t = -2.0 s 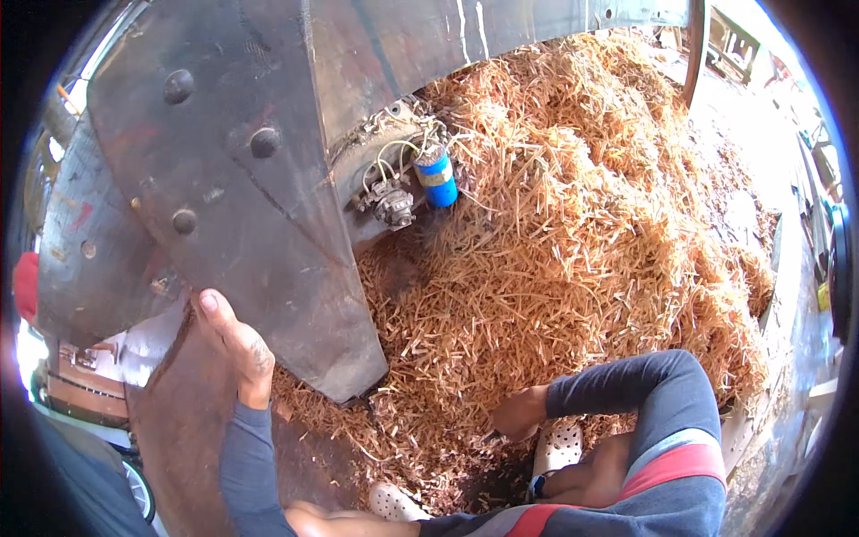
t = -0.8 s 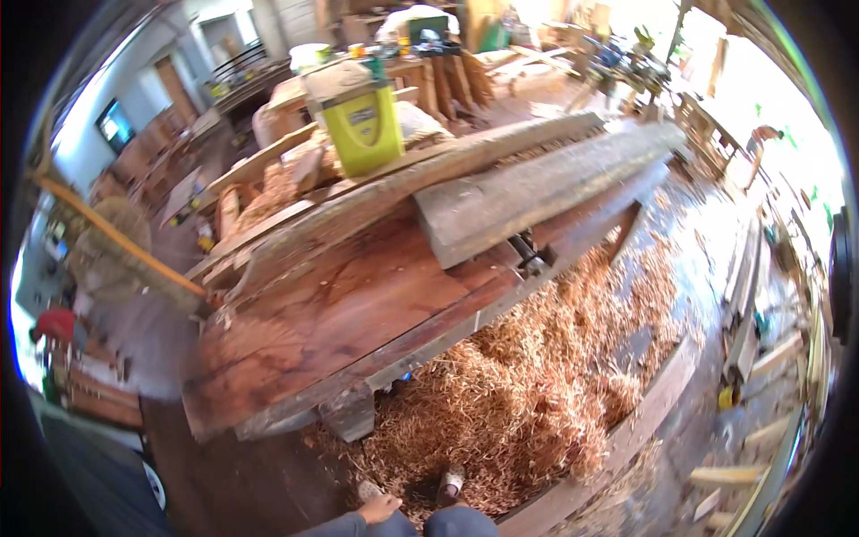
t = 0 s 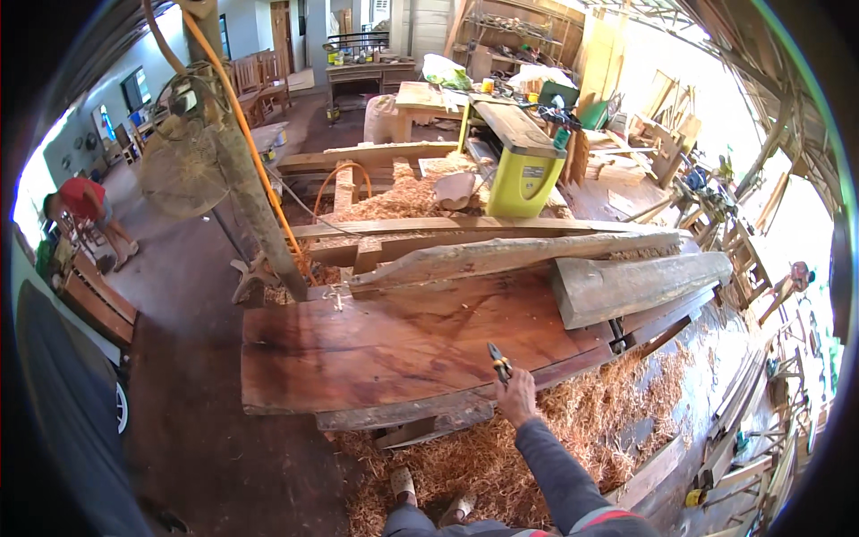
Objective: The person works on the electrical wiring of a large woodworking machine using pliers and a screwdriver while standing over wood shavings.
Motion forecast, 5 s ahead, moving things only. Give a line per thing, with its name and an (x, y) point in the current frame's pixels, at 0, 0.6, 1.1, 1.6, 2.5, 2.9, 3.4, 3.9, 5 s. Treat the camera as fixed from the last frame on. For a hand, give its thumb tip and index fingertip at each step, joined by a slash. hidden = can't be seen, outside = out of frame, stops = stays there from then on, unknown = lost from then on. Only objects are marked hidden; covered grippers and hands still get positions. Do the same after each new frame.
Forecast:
yellow and black handled pliers: (499, 364) (463, 374) (463, 374) (463, 374) (463, 374) (463, 374) hidden hidden hidden
left hand: (374, 525)/(373, 534) (371, 507)/(374, 517) (451, 495)/(437, 495) (565, 470)/(551, 469) (680, 364)/(673, 364) (656, 376)/(647, 382) (719, 292)/(716, 298) (715, 266)/(707, 274) (714, 280)/(709, 290)
right hand: (498, 381)/(512, 373) (472, 438)/(482, 420) outside outside (697, 442)/(695, 445) (723, 441)/(724, 441) (739, 351)/(738, 354) (734, 322)/(734, 323) (702, 231)/(699, 232)

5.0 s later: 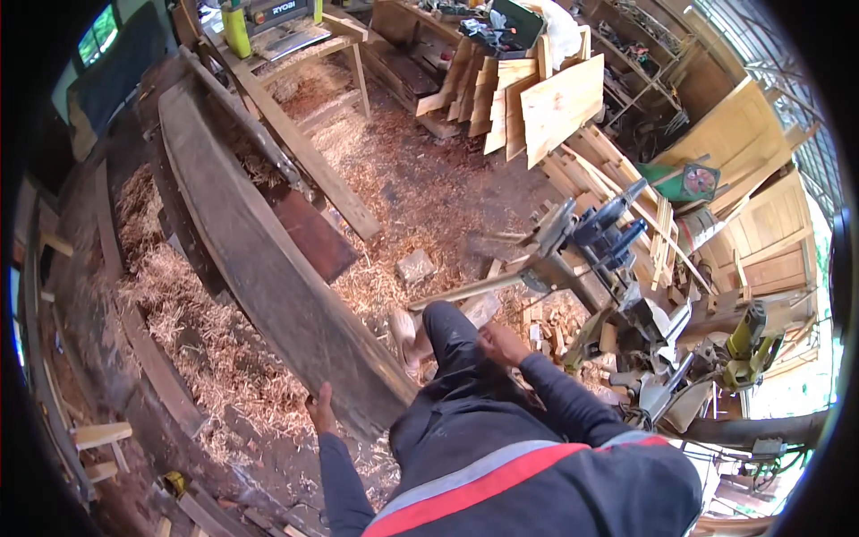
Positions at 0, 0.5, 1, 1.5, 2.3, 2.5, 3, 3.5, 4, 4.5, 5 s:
orange and dark blue handled screwdriver: hidden hidden hidden hidden hidden (508, 73) (511, 55) (463, 31) (437, 23) (437, 13) (432, 22)
roll of black electrical tape: hidden hidden hidden hidden (505, 66) (505, 66) (505, 66) (503, 54) (500, 43) (452, 9) (450, 12)
left hand: (327, 386)/(316, 383) (323, 339)/(309, 349) (341, 142)/(329, 139) (348, 179)/(346, 181) (425, 151)/(420, 153) (406, 99)/(404, 106) (500, 43)/(504, 37) (473, 25)/(464, 25) (447, 16)/(438, 19) (454, 9)/(445, 8) (441, 14)/(440, 16)
right hand: (480, 340)/(482, 335) (486, 228)/(488, 229) (543, 126)/(546, 133) (510, 55)/(511, 53) (497, 71)/(498, 73) (501, 65)/(506, 68) (509, 44)/(513, 50) (498, 52)/(502, 54) (498, 46)/(501, 47) (456, 14)/(452, 9) (454, 13)/(449, 13)

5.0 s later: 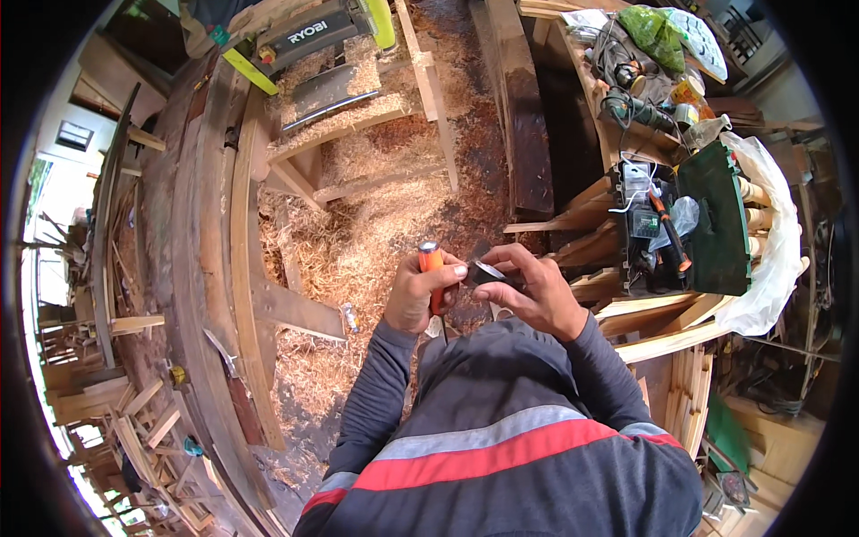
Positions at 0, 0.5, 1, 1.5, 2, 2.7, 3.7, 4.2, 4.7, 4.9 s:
orange and dark blue handled screwdriver: (434, 275) (443, 272) (434, 261) (417, 272) (482, 267) (469, 267) (503, 305) (477, 299) (467, 276) (463, 290)
roll of black electrical tape: (486, 274) (489, 262) (487, 262) (468, 287) (517, 297) (497, 283) hidden hidden (511, 296) (515, 305)
left hand: (457, 269)/(461, 264) (386, 234)/(453, 240) (465, 268)/(451, 244) (447, 285)/(436, 262) (499, 283)/(497, 260) (490, 278)/(484, 257) (508, 288)/(512, 291) (479, 271)/(492, 273) (494, 266)/(487, 275) (489, 285)/(478, 284)
right hand: (483, 294)/(493, 261) (484, 281)/(496, 244) (483, 286)/(502, 263) (470, 311)/(478, 285) (525, 310)/(535, 312) (502, 290)/(502, 290) (536, 310)/(523, 291) (514, 313)/(503, 284) (501, 303)/(512, 270) (501, 301)/(491, 296)

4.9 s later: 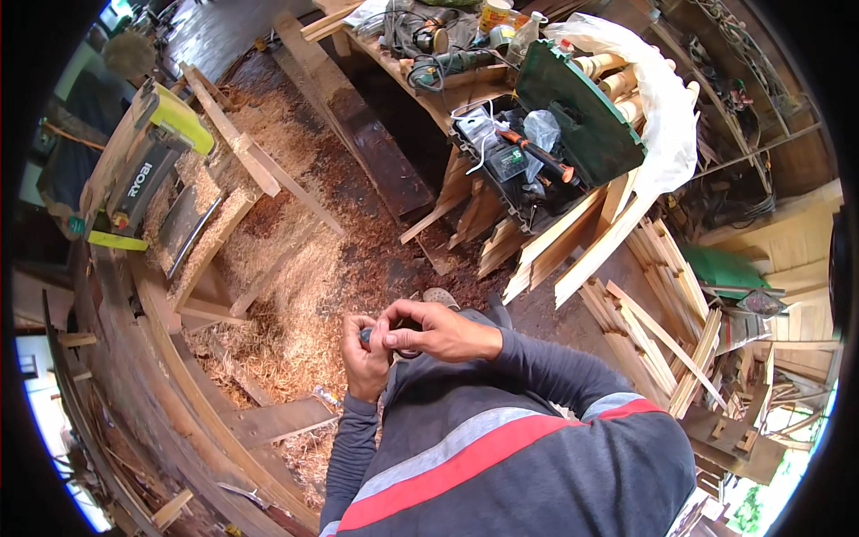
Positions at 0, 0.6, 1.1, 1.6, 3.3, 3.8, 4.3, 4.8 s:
orange and dark blue handled screwdriver: (366, 337) (376, 388) (356, 445) (336, 344) (406, 364) (394, 368) (409, 373) (412, 422)
roll of black electrical tape: (407, 330) hidden hidden (414, 316) (417, 344) hidden hidden hidden
left hand: (380, 322)/(374, 326) (394, 368)/(376, 371) (351, 422)/(347, 425) (358, 343)/(330, 322) (405, 366)/(406, 356) (388, 365)/(392, 345) (401, 373)/(400, 338) (440, 413)/(429, 389)
right hand: (389, 337)/(383, 334) (407, 384)/(395, 374) (444, 426)/(451, 411) (415, 319)/(405, 320) (425, 368)/(404, 330) (405, 365)/(397, 345) (422, 367)/(408, 352) (449, 414)/(420, 384)

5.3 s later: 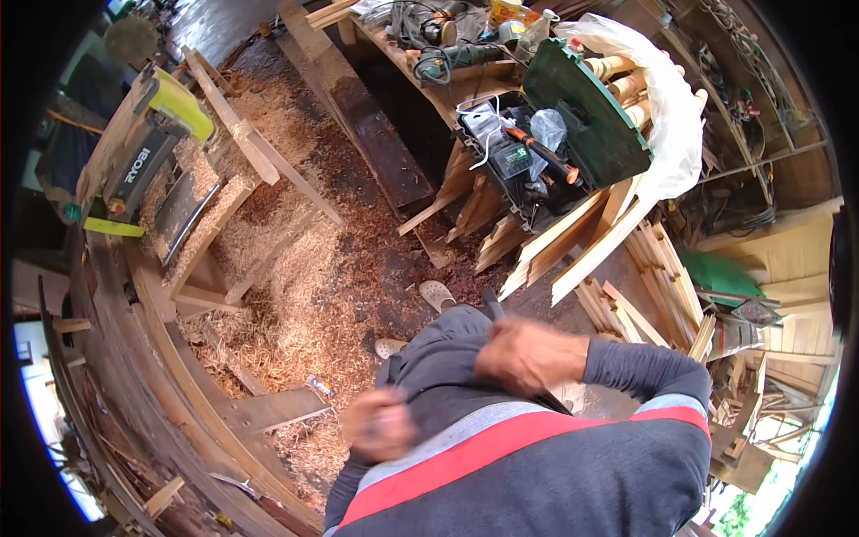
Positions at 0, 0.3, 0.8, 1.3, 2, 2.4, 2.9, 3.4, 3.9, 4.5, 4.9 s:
orange and dark blue handled screwdriver: (387, 423) (253, 406) (375, 354) (416, 363) (423, 355) (407, 374) (383, 395) (389, 387) (380, 383) (306, 456) (266, 442)
roll of black electrical tape: hidden hidden (390, 345) hidden hidden (432, 335) hidden hidden hidden hidden hidden
left hand: (373, 413)/(371, 405) (221, 395)/(227, 381) (382, 366)/(357, 325) (429, 375)/(401, 333) (437, 364)/(422, 344) (418, 384)/(411, 367) (371, 400)/(384, 379) (377, 388)/(393, 365) (416, 408)/(376, 354) (328, 426)/(285, 424) (221, 410)/(232, 425)
right hand: (495, 364)/(495, 359) (498, 282)/(500, 282) (402, 352)/(369, 299) (437, 376)/(382, 321) (448, 366)/(396, 328) (439, 359)/(416, 324) (403, 380)/(386, 341) (405, 384)/(378, 340) (404, 372)/(379, 337) (382, 429)/(384, 412) (477, 301)/(482, 307)

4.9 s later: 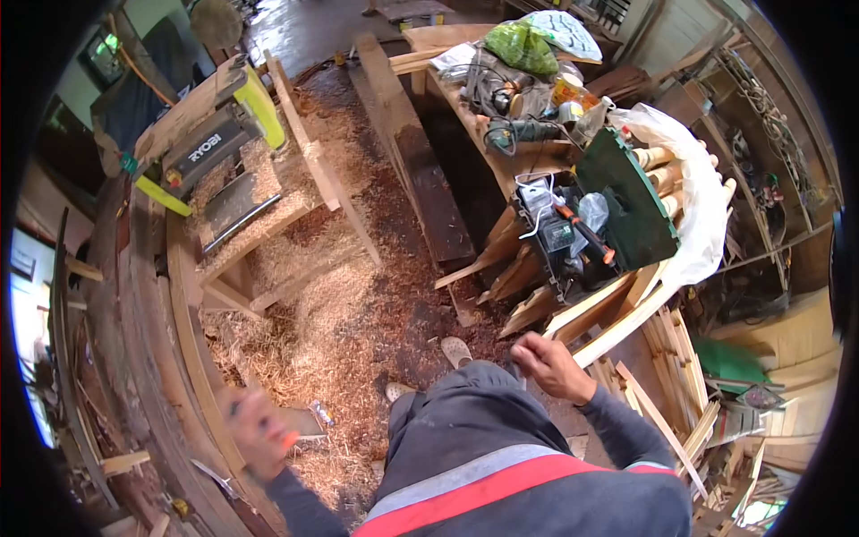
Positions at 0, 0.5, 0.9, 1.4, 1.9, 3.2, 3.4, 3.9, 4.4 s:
orange and dark blue handled screwdriver: (282, 438) (414, 350) (420, 352) (429, 345) (425, 373) (432, 380) (427, 360) (422, 365) (433, 371)
roll of black electrical tape: hidden hidden hidden hidden (457, 339) hidden hidden (450, 323) (443, 325)
left hand: (244, 394)/(252, 412) (427, 364)/(415, 340) (434, 366)/(419, 338) (436, 351)/(430, 343) (410, 366)/(429, 357) (462, 409)/(457, 387) (448, 363)/(427, 358) (426, 352)/(411, 356) (449, 365)/(436, 365)
right hand: (516, 351)/(518, 358) (442, 366)/(440, 354) (442, 360)/(449, 352) (451, 357)/(451, 345) (458, 373)/(431, 346) (453, 382)/(434, 359) (443, 364)/(431, 335) (465, 352)/(439, 335) (467, 356)/(455, 346)

